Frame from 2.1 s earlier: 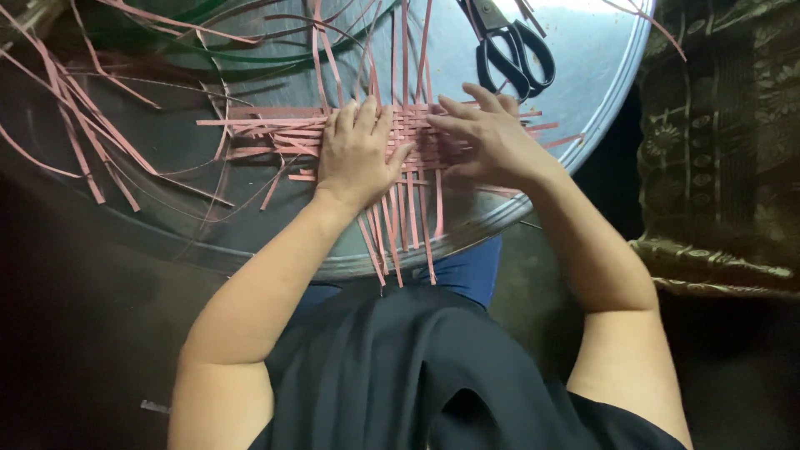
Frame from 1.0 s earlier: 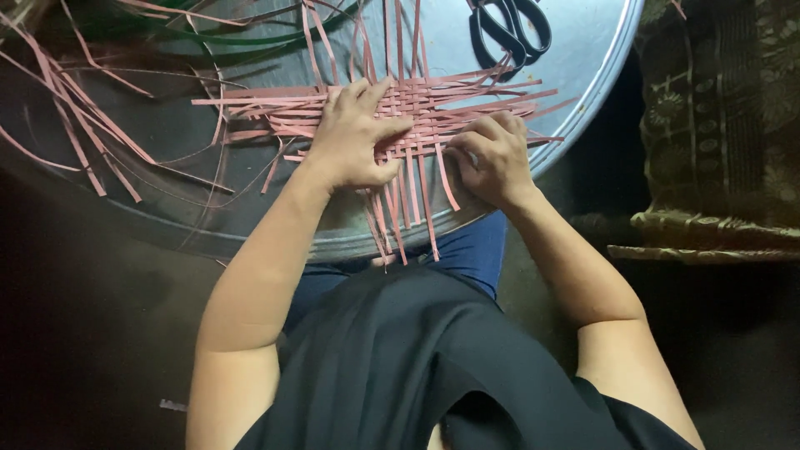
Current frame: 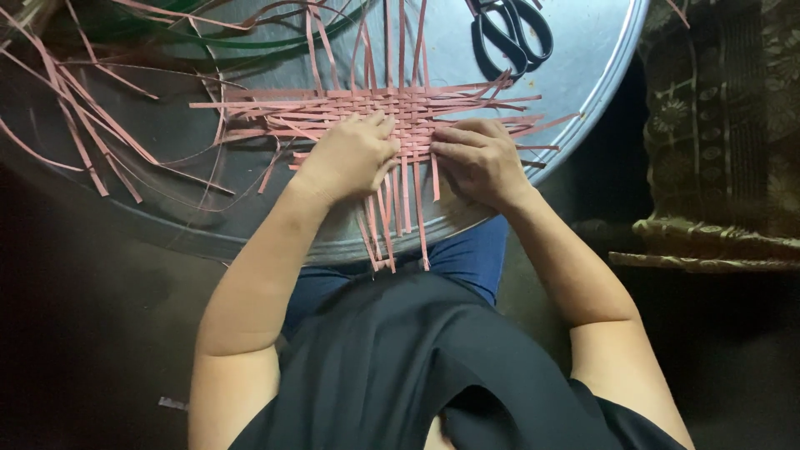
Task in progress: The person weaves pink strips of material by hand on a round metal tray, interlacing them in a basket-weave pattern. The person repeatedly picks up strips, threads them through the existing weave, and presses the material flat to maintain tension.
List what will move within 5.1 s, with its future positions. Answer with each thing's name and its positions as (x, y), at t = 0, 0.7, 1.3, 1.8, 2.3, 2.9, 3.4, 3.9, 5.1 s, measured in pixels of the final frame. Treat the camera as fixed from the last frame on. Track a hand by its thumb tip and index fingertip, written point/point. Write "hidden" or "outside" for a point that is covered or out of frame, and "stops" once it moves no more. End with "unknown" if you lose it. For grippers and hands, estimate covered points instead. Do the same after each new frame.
left hand: (394, 163)/(397, 149) (396, 159)/(395, 142) (424, 109)/(438, 86) (428, 110)/(434, 85) (432, 103)/(426, 91) (428, 97)/(424, 87) (416, 103)/(426, 101) (417, 112)/(422, 111) (417, 107)/(424, 113)
right hand: (438, 153)/(430, 147) (435, 155)/(430, 149) (426, 168)/(430, 158) (429, 168)/(431, 164) stops

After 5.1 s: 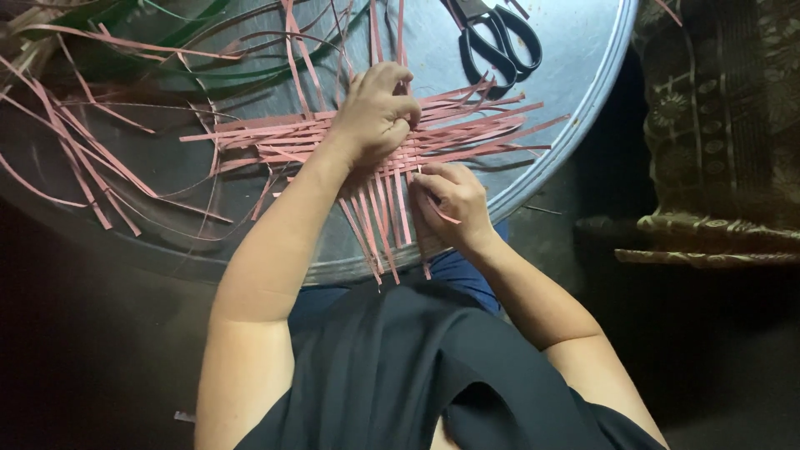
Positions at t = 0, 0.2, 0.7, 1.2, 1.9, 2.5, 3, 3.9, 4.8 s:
woven pink strip mat: (374, 140) (374, 140) (373, 139) (376, 141) (353, 140) (353, 144) stops
left hand: (405, 122)/(413, 127) (407, 128)/(415, 129) (409, 126)/(411, 127) (379, 104)/(397, 90) (277, 129)/(285, 128) (360, 191)/(317, 151) (359, 193)/(326, 159) (358, 193)/(325, 169) (359, 192)/(326, 181)
right hand: (417, 186)/(415, 180) (419, 187)/(416, 180) (417, 187)/(416, 180) (454, 152)/(444, 133) (378, 128)/(382, 107) (310, 129)/(289, 111) (331, 129)/(307, 108) (333, 128)/(312, 105) (333, 135)/(321, 139)

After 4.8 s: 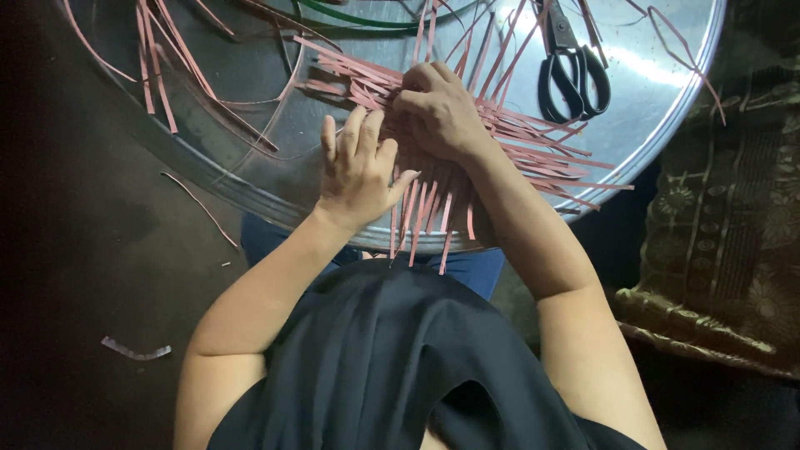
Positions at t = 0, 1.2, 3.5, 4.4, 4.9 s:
long pink strip: hidden hidden hidden (452, 30) (427, 18)
left hand: (412, 171)/(388, 148) (414, 177)/(396, 157) outside (441, 19)/(450, 5) outside
right hand: (410, 108)/(398, 107) (399, 114)/(400, 78) (536, 27)/(545, 4) (462, 60)/(464, 55) (475, 58)/(479, 57)

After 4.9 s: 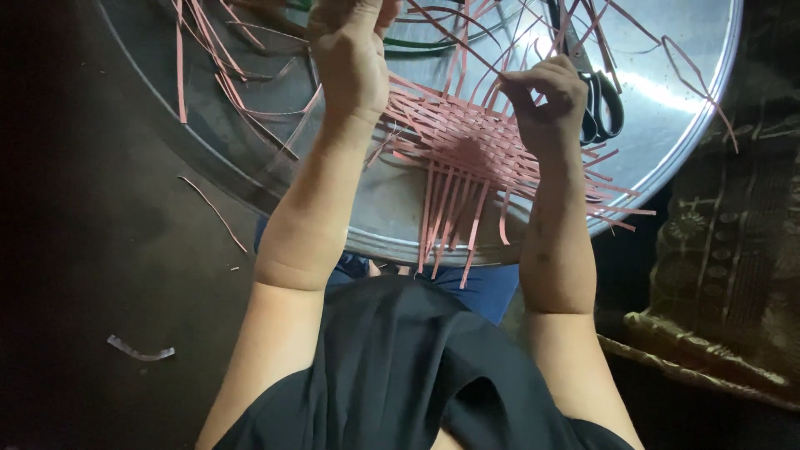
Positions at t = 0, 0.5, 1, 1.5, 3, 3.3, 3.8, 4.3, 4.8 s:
long pink strip: (456, 41) (456, 19) (496, 48) (700, 51) (598, 43) (590, 59) (728, 36) (736, 65) (580, 116)
left hand: outside outside (455, 25)/(456, 18) (509, 92)/(511, 86) (490, 121)/(506, 84) (499, 97)/(512, 85) (514, 106)/(512, 96) (517, 111)/(515, 102) (491, 95)/(515, 91)
right hand: (498, 79)/(502, 78) (537, 61)/(538, 63) (515, 102)/(540, 64) (669, 73)/(693, 57) (615, 54)/(594, 31) (597, 64)/(595, 68) (736, 62)/(737, 49) (767, 75)/(760, 57) (553, 106)/(531, 89)

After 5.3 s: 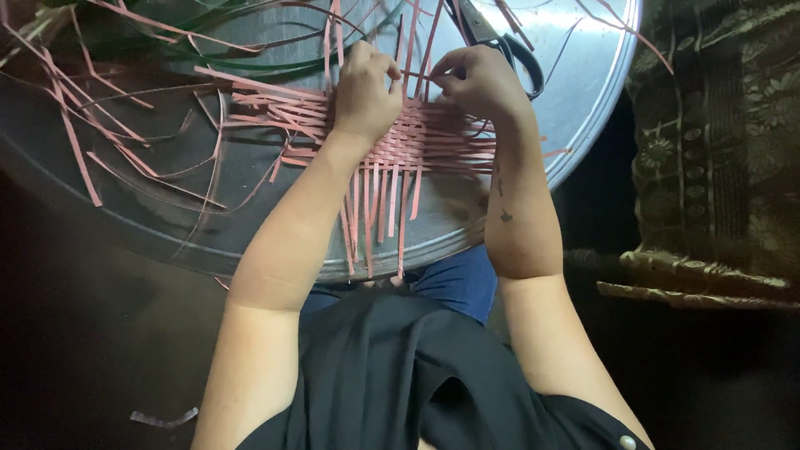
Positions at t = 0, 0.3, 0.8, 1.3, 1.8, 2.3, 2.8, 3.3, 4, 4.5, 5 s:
long pink strip: (488, 87) (487, 85) (488, 86) (487, 88) (487, 90) (487, 90) (484, 90) (477, 87) (458, 64) (431, 64) (413, 52)
left hand: (392, 81)/(393, 81) (399, 77)/(386, 75) (395, 68)/(390, 77) (394, 71)/(391, 79) (396, 76)/(388, 82) (389, 75)/(394, 82) (377, 72)/(389, 68) (392, 66)/(385, 76) (376, 54)/(376, 64) (375, 51)/(372, 53) (378, 63)/(372, 50)
right hand: (443, 80)/(431, 81) (439, 72)/(437, 75) (443, 76)/(440, 82) (447, 79)/(443, 85) (442, 83)/(451, 98) (447, 85)/(455, 98) (436, 89)/(435, 96) (430, 84)/(430, 87) (402, 64)/(401, 52) (389, 74)/(389, 73) (408, 92)/(384, 89)

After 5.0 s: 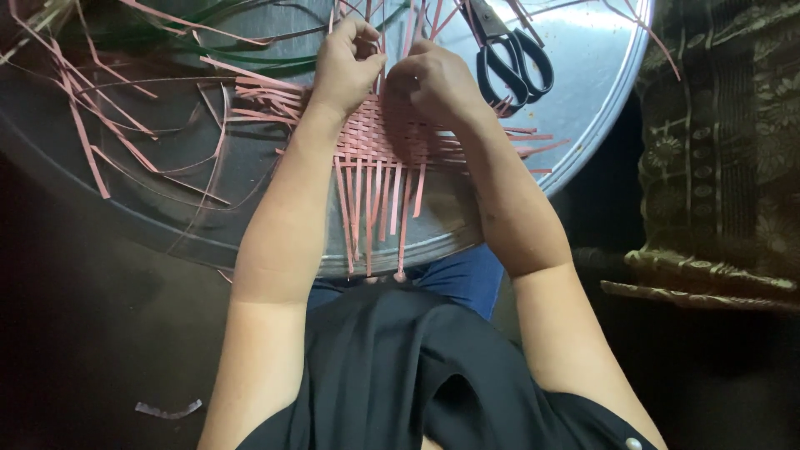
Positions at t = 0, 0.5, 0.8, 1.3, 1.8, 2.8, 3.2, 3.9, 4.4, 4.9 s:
long pink strip: (419, 44) (450, 12) (449, 11) (475, 49) (496, 71) (500, 79) (509, 86) (511, 83) (499, 83) (495, 85)
left hand: (383, 56)/(377, 42) (392, 74)/(396, 64) (386, 78)/(398, 71) (379, 66)/(393, 60) (390, 77)/(394, 63) (391, 79)/(395, 71) (406, 74)/(396, 74) (406, 77)/(402, 86) (390, 73)/(395, 63) (393, 70)/(401, 65)
right hand: (413, 85)/(389, 82) (459, 10)/outside (450, 22)/outside (455, 43)/(453, 41) (465, 71)/(463, 74) (470, 76)/(473, 78) (454, 75)/(457, 81) (461, 71)/(460, 78) (454, 78)/(446, 77) (447, 75)/(445, 78)

